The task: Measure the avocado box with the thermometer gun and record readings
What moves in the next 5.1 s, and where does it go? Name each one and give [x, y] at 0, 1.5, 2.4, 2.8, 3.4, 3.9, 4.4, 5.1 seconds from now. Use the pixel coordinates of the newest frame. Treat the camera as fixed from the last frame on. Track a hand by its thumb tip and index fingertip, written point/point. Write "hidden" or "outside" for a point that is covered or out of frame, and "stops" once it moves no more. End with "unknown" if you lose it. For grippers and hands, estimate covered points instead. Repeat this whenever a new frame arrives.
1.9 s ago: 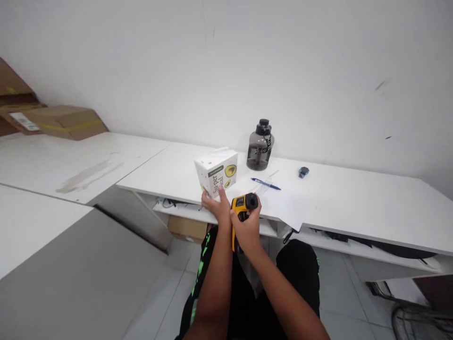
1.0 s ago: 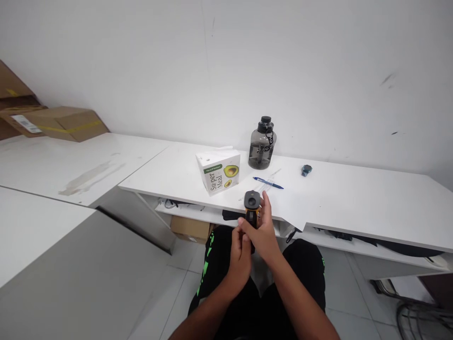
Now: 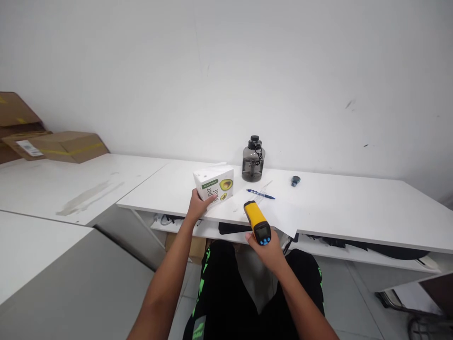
white avocado box: [214, 183] [225, 225] [215, 190] [216, 190] [215, 190] [215, 191] [215, 190] [210, 187]
yellow thermometer gun: [257, 224] [256, 256] [270, 238] [276, 230] [272, 229] [268, 230] [253, 213] [231, 197]
left hand: [215, 195]/[203, 189] [221, 244]/[208, 224] [220, 202]/[203, 198] [220, 203]/[202, 198] [220, 203]/[202, 198] [220, 204]/[202, 199] [220, 204]/[202, 198] [223, 202]/[197, 199]
right hand: [248, 234]/[254, 235] [262, 273]/[254, 257] unknown

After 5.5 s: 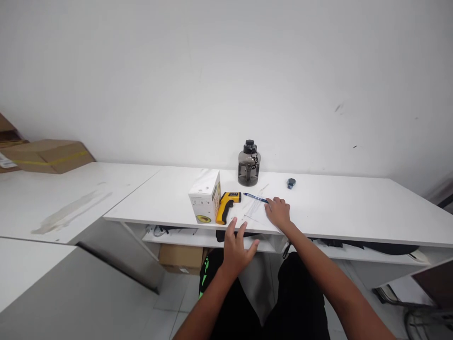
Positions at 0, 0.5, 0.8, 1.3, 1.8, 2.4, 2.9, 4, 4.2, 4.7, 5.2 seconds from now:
blue pen: [257, 197] [254, 194] [268, 201] [269, 203] [268, 204] [268, 204] [269, 204] [269, 203] [268, 203] [271, 202] [274, 204]
left hand: [254, 238]/[244, 220] [260, 232]/[254, 220] stops
right hand: [267, 203]/[268, 198] [261, 196]/[261, 198] [260, 200]/[262, 200] [255, 205]/[258, 212] [255, 205]/[259, 212] [256, 205]/[259, 212] [255, 206]/[260, 213] [257, 204]/[261, 212] [257, 205]/[260, 212] [259, 201]/[261, 210] [263, 196]/[259, 202]

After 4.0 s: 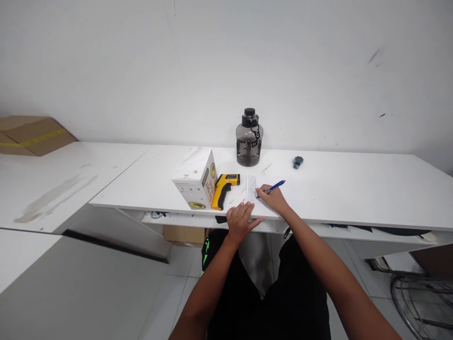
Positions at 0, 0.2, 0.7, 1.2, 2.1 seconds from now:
blue pen: [271, 189] [271, 189] [273, 188] [277, 189] [257, 185]
left hand: [261, 218]/[254, 205] [262, 217]/[254, 205] [262, 217]/[254, 205] [262, 217]/[255, 204] [245, 217]/[250, 210]
right hand: [257, 189]/[262, 197] [257, 189]/[261, 197] [260, 186]/[262, 194] [264, 180]/[260, 186] [268, 181]/[264, 175]

